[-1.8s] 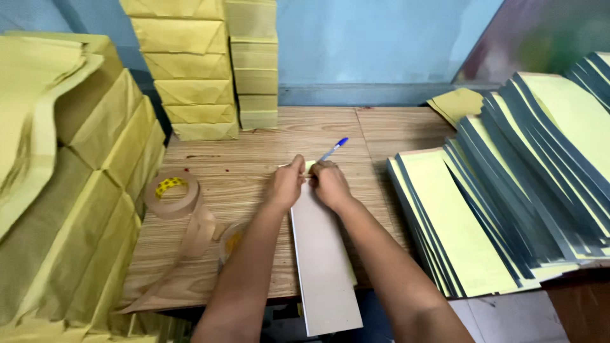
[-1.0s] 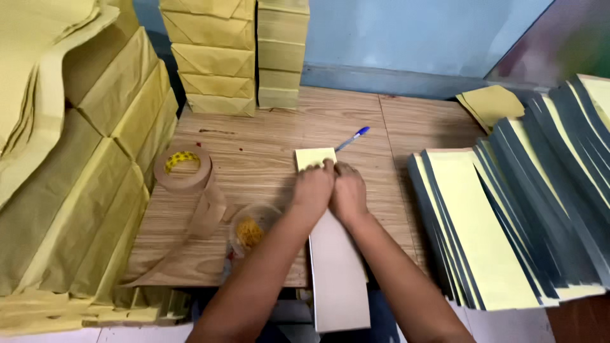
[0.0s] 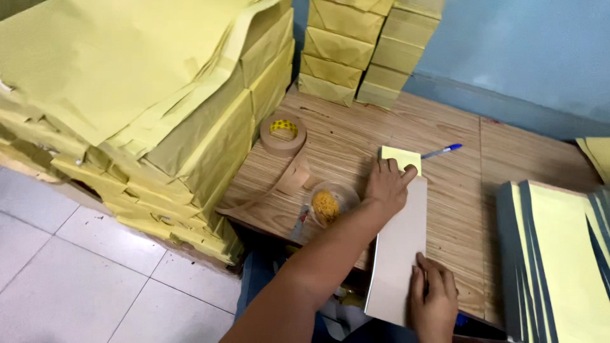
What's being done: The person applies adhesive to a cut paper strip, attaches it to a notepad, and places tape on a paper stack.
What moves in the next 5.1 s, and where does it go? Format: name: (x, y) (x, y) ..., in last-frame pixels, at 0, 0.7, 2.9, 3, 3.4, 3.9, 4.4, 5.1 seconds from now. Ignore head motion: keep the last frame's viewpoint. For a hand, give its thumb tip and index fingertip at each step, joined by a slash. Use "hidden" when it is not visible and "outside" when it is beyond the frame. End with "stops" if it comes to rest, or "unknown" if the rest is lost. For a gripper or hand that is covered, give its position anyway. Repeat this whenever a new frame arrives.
yellow notepad with grey cardboard back: (398, 250) (393, 257) (579, 274) stops
short brown paper tape strip: hidden hidden hidden hidden (302, 173) (298, 184) (320, 204) (338, 194)
left hand: (401, 185)/(404, 171) (406, 213)/(445, 193) (294, 180)/(294, 171) (292, 183)/(293, 173) (292, 182)/(289, 182) (290, 200)/(285, 191) (306, 206)/(307, 197) (329, 201)/(326, 186)
right hand: (418, 270)/(421, 255) (408, 305)/(407, 310) unknown

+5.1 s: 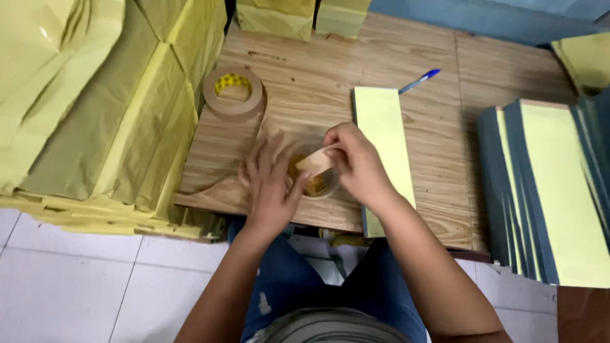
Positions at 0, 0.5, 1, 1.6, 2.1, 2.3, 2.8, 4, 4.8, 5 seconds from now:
yellow notepad with grey cardboard back: (384, 152) (384, 152) (384, 152) (388, 159) (389, 158) (389, 158) (391, 159) (412, 166) (382, 194) (379, 195)
short brown paper tape strip: (317, 161) (298, 177) (333, 219) (398, 242) (399, 239) (398, 239) (398, 238) (425, 235) (389, 110) hidden
left hand: (308, 172)/(302, 154) (289, 172)/(287, 175) (315, 214)/(318, 213) (372, 239)/(370, 248) (374, 236)/(371, 247) (373, 236)/(371, 247) (372, 238)/(371, 246) (409, 231)/(421, 223) (375, 111)/(383, 107) (377, 107)/(379, 108)
right hand: (329, 151)/(326, 144) (290, 210)/(299, 168) (342, 220)/(339, 209) (417, 239)/(415, 249) (416, 235)/(415, 248) (414, 236)/(414, 250) (390, 232)/(430, 216) (426, 232)/(416, 220) (395, 115)/(396, 110) (390, 114)/(394, 114)

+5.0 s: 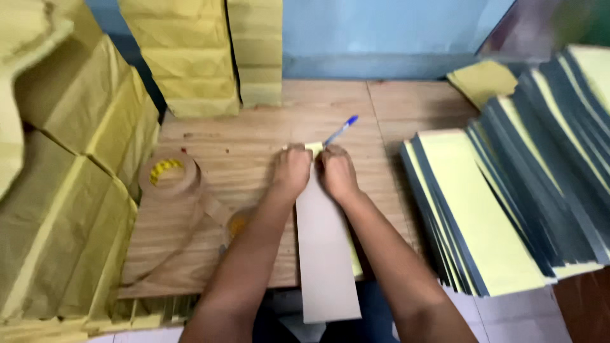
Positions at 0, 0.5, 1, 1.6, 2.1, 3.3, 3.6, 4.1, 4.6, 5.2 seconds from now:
yellow notepad with grey cardboard back: (325, 238) (327, 244) (325, 243) (333, 248) (390, 215) (455, 203) stops
short brown paper tape strip: hidden hidden hidden hidden (341, 133) (442, 126) stops
short brown paper tape strip: (217, 211) (217, 211) (217, 211) (217, 211) (217, 211) (200, 262) (194, 278) (239, 258) (247, 225) (248, 218)
left hand: (303, 159)/(306, 159) (311, 168)/(311, 170) (324, 179)/(335, 167) (314, 184)/(319, 165) (334, 236)/(335, 214) (202, 231)/(196, 223) (178, 296)/(184, 269) (227, 279)/(227, 265) (250, 272)/(238, 244) (236, 230)/(226, 235)
right hand: (317, 163)/(320, 162) (321, 175)/(319, 172) (336, 254)/(326, 243) (355, 283)/(364, 284) (434, 248)/(438, 233) (289, 260)/(288, 243) (261, 280)/(262, 269) (232, 270)/(236, 255) (251, 217)/(257, 209) (245, 221)/(257, 189)

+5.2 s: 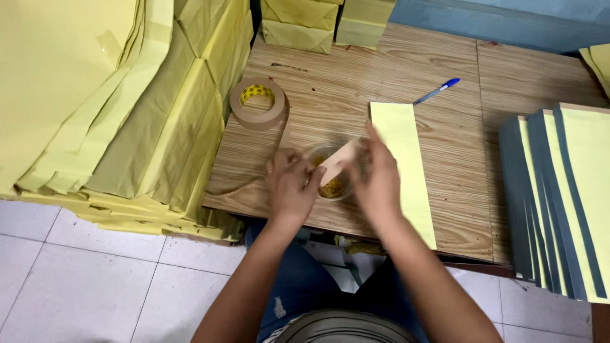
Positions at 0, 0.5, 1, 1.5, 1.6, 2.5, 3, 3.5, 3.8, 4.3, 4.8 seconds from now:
short brown paper tape strip: (337, 162) (313, 183) (352, 237) (417, 267) (415, 262) (411, 254) (409, 254) (409, 254) (409, 253) (418, 250) (417, 251)
left hand: (325, 171)/(312, 174) (310, 183)/(309, 190) (340, 244)/(335, 250) (398, 260)/(398, 265) (395, 258)/(393, 264) (390, 249)/(388, 262) (389, 248)/(391, 256) (387, 248)/(394, 260) (389, 248)/(393, 261) (392, 246)/(394, 255) (410, 267)/(398, 261)
right hand: (338, 164)/(360, 134) (310, 198)/(312, 182) (370, 245)/(365, 228) (435, 264)/(434, 269) (436, 257)/(435, 267) (434, 248)/(432, 261) (433, 249)/(433, 262) (433, 249)/(432, 261) (433, 249)/(432, 261) (410, 275)/(406, 247) (439, 270)/(443, 247)

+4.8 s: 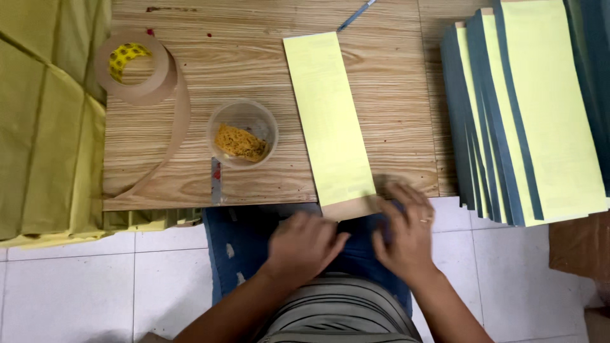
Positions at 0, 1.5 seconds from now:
yellow notepad with grey cardboard back: (330, 122) (344, 164)
short brown paper tape strip: (350, 209) (342, 69)
left hand: (342, 228)/(329, 224) (324, 69)/(327, 74)
right hand: (378, 222)/(375, 199) (346, 78)/(344, 75)

